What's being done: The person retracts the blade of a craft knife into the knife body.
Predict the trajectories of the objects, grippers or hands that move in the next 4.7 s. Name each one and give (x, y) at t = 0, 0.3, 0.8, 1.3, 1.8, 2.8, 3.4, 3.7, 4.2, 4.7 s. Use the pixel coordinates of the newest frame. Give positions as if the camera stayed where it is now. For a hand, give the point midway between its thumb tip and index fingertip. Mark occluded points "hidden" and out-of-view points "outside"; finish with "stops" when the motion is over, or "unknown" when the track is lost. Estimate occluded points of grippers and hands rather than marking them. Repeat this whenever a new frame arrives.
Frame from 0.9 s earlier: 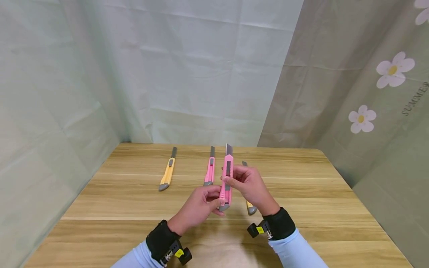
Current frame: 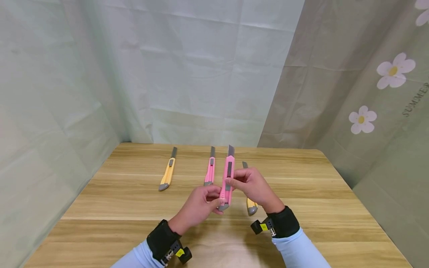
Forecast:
pink craft knife: (228, 179) (227, 179) (227, 179) (226, 177) (226, 177) (224, 178) (236, 204) (237, 212) stops
yellow craft knife: (249, 200) (249, 200) (249, 200) (249, 200) (249, 200) (249, 200) (249, 200) (249, 200) (249, 200) (250, 190)
left hand: (219, 198) (219, 198) (219, 198) (219, 196) (218, 195) (218, 195) (231, 225) (232, 235) (233, 236) (227, 216)
right hand: (217, 182) (217, 182) (216, 185) (215, 182) (216, 184) (215, 186) (227, 206) (229, 214) (233, 211) (242, 185)

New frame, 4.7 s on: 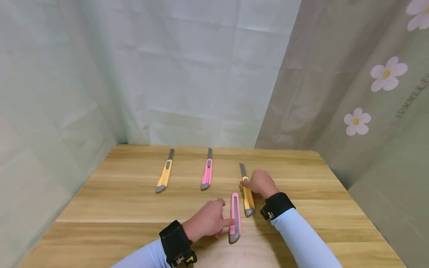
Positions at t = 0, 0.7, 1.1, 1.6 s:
yellow craft knife: (247, 191) (241, 164) (231, 163) hidden
left hand: (224, 217) (213, 190) (214, 186) unknown
right hand: (239, 187) (233, 157) (223, 156) unknown

